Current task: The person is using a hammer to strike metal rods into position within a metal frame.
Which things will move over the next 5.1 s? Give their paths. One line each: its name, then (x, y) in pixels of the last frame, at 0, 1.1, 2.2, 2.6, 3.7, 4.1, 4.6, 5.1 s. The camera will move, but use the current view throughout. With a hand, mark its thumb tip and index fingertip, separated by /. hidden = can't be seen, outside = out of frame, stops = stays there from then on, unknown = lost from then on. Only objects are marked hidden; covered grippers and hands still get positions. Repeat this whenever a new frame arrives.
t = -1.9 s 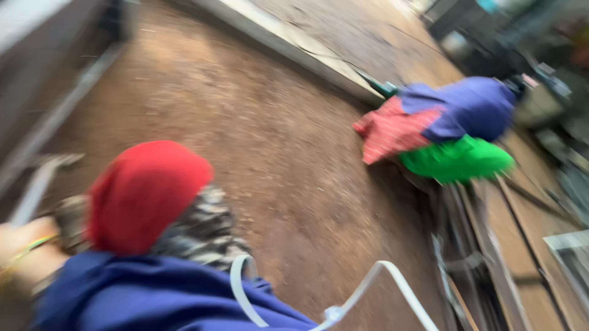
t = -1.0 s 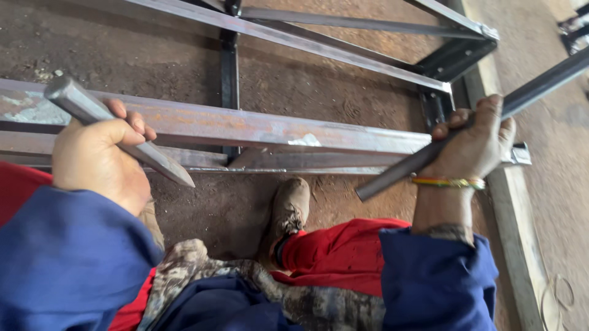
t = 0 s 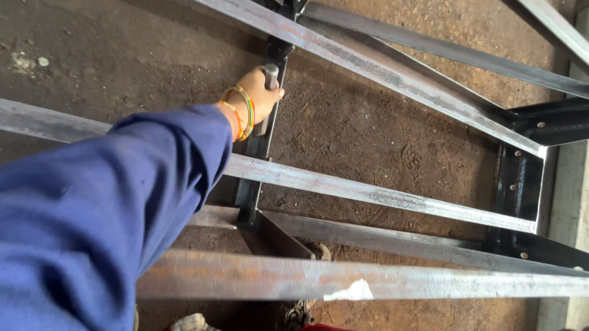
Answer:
metal hammer: hidden (549, 181) (447, 137) (329, 130) (373, 106) (362, 111) (364, 107) (331, 114)
steel chisel rod: (268, 94) (261, 105) (253, 116) (265, 125) (262, 118) (263, 132) (262, 128) (267, 137)
left hand: (283, 90)/(274, 84) (272, 111)/(258, 97) (272, 119)/(262, 126) (276, 134)/(264, 131) (269, 131)/(268, 121) (264, 150)/(267, 141) (265, 140)/(268, 127) (266, 153)/(271, 139)
right hand: (588, 268)/(559, 260) (524, 233)/(505, 227) (400, 213)/(417, 198) (333, 194)/(350, 174) (362, 168)/(375, 161) (356, 173)/(370, 165) (360, 171)/(376, 163) (338, 174)/(353, 150)

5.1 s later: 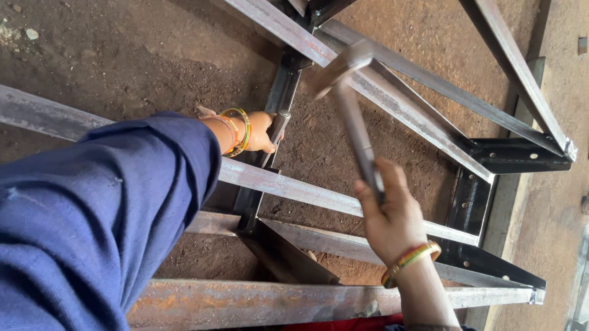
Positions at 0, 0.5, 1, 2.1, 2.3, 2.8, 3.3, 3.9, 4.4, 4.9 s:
metal hammer: (354, 127) (325, 133) (357, 115) (370, 114) (343, 126) (330, 138) (361, 117) (358, 120) (372, 120) (363, 123)
steel chisel rod: (274, 136) (277, 137) (270, 129) (274, 134) (277, 139) (277, 136) (274, 139) (281, 142) (273, 124) (275, 131)
left hand: (272, 151)/(278, 139) (272, 150)/(278, 138) (272, 140)/(278, 130) (273, 144)/(280, 132) (272, 153)/(280, 140) (273, 150)/(279, 137) (271, 153)/(279, 143) (275, 158)/(285, 150) (276, 135)/(280, 123) (277, 149)/(275, 126)
right hand: (355, 183)/(369, 162) (337, 175)/(351, 156) (357, 162)/(371, 143) (368, 163)/(382, 143) (351, 172)/(365, 153) (339, 180)/(350, 165) (365, 163)/(371, 147) (356, 170)/(366, 150) (373, 167)/(377, 152) (368, 171)/(373, 157)

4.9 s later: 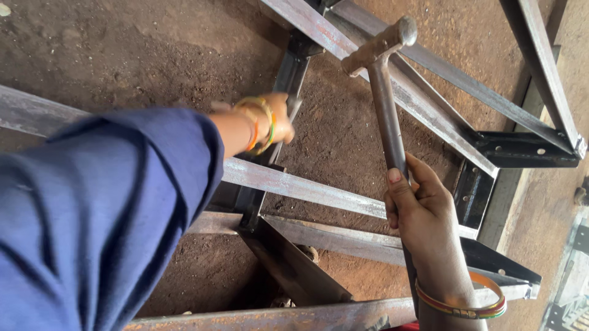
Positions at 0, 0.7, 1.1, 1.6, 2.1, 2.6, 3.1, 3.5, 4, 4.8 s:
metal hammer: (387, 120) (388, 118) (373, 112) (334, 133) (376, 112) (399, 120) (392, 130) (386, 131) (383, 129) (382, 134)
steel chisel rod: (286, 121) (270, 113) (280, 119) (278, 120) (286, 121) (287, 83) (297, 91) (302, 101) (297, 99) (319, 92)
left hand: (288, 140)/(286, 115) (278, 120)/(266, 115) (282, 136)/(276, 122) (280, 140)/(278, 121) (284, 138)/(281, 116) (302, 91)/(301, 75) (312, 97)/(305, 70) (308, 108)/(302, 98) (298, 115)/(299, 97) (315, 103)/(322, 84)
right hand: (391, 172)/(395, 157) (391, 172)/(395, 155) (369, 173)/(382, 150) (352, 184)/(361, 165) (385, 173)/(393, 153) (403, 181)/(413, 163) (394, 182)/(410, 170) (391, 186)/(408, 173) (387, 183)/(402, 171) (385, 187)/(401, 177)

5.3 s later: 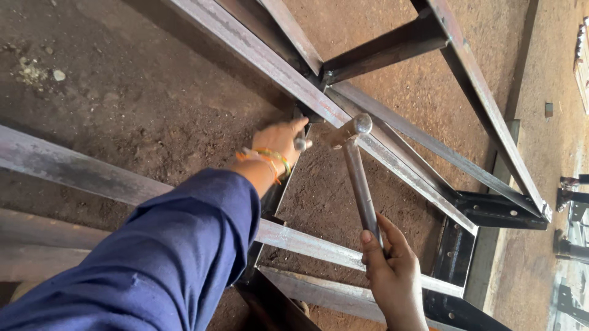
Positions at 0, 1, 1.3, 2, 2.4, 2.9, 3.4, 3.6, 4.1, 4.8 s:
metal hammer: (359, 182) (339, 206) (335, 219) (344, 230) (341, 235) (333, 224) (328, 222) (325, 226) (330, 210) (325, 221)
steel chisel rod: (300, 140) (299, 132) (301, 132) (298, 147) (301, 150) (292, 149) (290, 150) (289, 147) (291, 145) (295, 157)
left hand: (306, 143)/(302, 120) (297, 167)/(302, 145) (299, 163)/(308, 146) (296, 155)/(305, 141) (296, 155)/(304, 142) (282, 154)/(297, 143) (282, 151)/(295, 141) (282, 154)/(294, 138) (283, 155)/(296, 138) (281, 185)/(300, 159)
right hand: (362, 235)/(375, 220) (363, 251)/(374, 233) (360, 259)/(371, 240) (364, 245)/(375, 244) (358, 240)/(372, 238) (349, 234)/(364, 237) (346, 235)/(360, 236) (342, 235)/(357, 237) (343, 226)/(358, 232) (339, 234)/(354, 235)

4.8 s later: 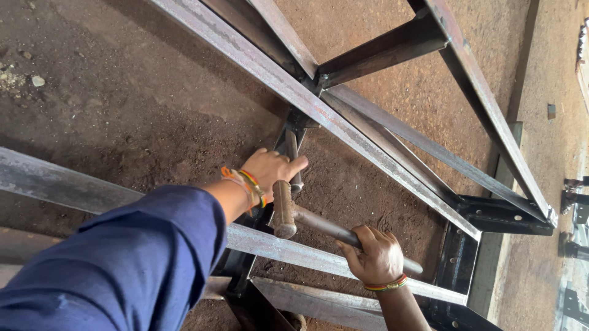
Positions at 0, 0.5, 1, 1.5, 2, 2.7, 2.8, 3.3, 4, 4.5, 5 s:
metal hammer: (324, 226) (333, 221) (334, 220) (333, 215) (340, 210) (270, 258) (271, 268) (302, 249) (304, 241) (308, 222) (312, 208)
steel chisel rod: (294, 162) (294, 141) (290, 150) (275, 137) (286, 139) (277, 135) (281, 136) (278, 119) (286, 123) (289, 126) (289, 119)
left hand: (280, 190)/(299, 164) (286, 170)/(301, 144) (282, 176)/(295, 156) (295, 129)/(284, 129) (304, 140)/(300, 134) (292, 127)/(286, 129) (297, 128)/(290, 126) (291, 115)/(282, 114) (300, 128)/(293, 113) (301, 134)/(301, 118) (305, 128)/(299, 116)
right hand: (338, 240)/(353, 241) (344, 237)/(357, 238) (345, 236)/(357, 236) (343, 234)/(356, 232) (348, 232)/(359, 231) (309, 295)/(334, 282) (302, 306)/(331, 290) (313, 281)/(330, 278) (313, 274)/(329, 272) (319, 261)/(328, 269) (325, 252)/(326, 269)

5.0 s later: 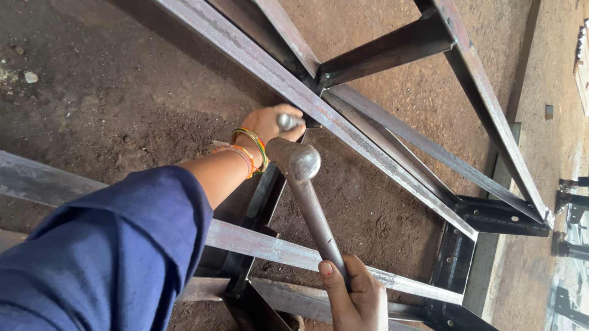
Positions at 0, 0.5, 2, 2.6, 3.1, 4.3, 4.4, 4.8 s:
metal hammer: (313, 213) (311, 208) (312, 208) (312, 209) (310, 210) (305, 164) (313, 162) (309, 168)
steel chisel rod: (290, 121) (290, 120) (289, 110) (283, 106) (286, 105) (276, 110) (275, 110) (273, 114)
left hand: (306, 131)/(299, 118) (302, 131)/(298, 117) (297, 115)/(293, 103) (283, 98)/(283, 98) (289, 103)/(289, 97) (299, 116)/(294, 102) (292, 119)/(285, 111) (288, 116)/(283, 105)
right hand: (326, 260)/(328, 276) (324, 257)/(328, 269) (324, 255)/(326, 274) (323, 255)/(325, 276) (322, 255)/(325, 277) (318, 205)/(330, 222) (322, 206)/(330, 224) (319, 211)/(325, 229)

